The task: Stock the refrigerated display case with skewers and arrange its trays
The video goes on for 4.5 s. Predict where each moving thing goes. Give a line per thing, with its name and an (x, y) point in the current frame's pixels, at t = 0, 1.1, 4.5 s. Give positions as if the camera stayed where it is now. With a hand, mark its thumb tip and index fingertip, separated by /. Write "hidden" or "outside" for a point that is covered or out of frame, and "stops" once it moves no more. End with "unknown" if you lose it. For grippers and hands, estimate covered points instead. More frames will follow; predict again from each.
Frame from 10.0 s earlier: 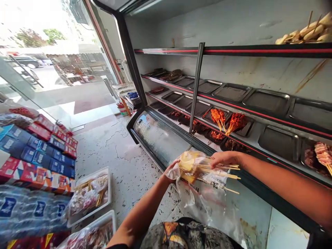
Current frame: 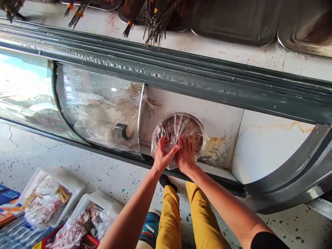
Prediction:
round metal bowl covered in plastic: (180, 135) (174, 140) (153, 136)
left hand: (173, 145)/(168, 137) (166, 148)/(166, 138) outside
right hand: (176, 150)/(178, 138) (191, 152)/(192, 152) (218, 183)/(221, 184)

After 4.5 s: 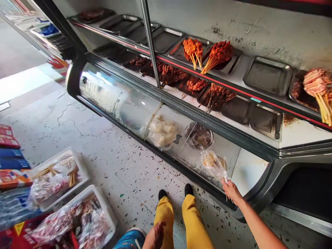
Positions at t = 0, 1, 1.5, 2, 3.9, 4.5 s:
white plastic bag of pale skewers: (214, 165) (187, 154) (156, 150) (148, 106) (100, 7) outside
left hand: (170, 220)/(171, 224) (152, 177)/(152, 156) (103, 152)/(123, 135) (76, 82)/(99, 87) (101, 15)/(104, 18) outside
right hand: (222, 180)/(222, 184) (206, 189)/(208, 189) (175, 188)/(180, 177) (172, 149)/(175, 143) (124, 50)/(128, 55) (103, 42)/(108, 47)

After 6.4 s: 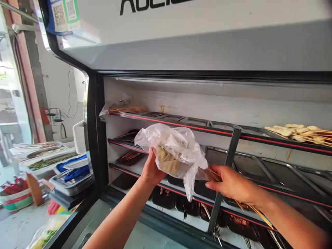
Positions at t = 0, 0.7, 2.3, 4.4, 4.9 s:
white plastic bag of pale skewers: (173, 154) (200, 111) (196, 117) (195, 115) (197, 118)
left hand: (152, 143)/(170, 138) (187, 108)/(195, 104) unknown
right hand: (202, 188)/(205, 181) (230, 131)/(244, 127) (201, 114)/(207, 117) (204, 118)/(205, 115) (207, 108)/(215, 111)

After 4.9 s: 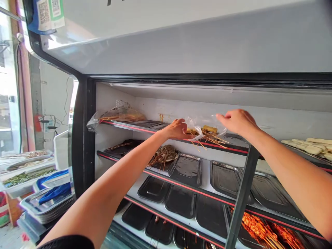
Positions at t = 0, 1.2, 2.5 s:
white plastic bag of pale skewers: (201, 131) (194, 129) (196, 130)
left hand: (193, 137)/(185, 134) (194, 138)/(198, 138) (199, 136)/(196, 135)
right hand: (214, 119)/(224, 123) (199, 135)/(204, 136) (195, 140)/(187, 123)

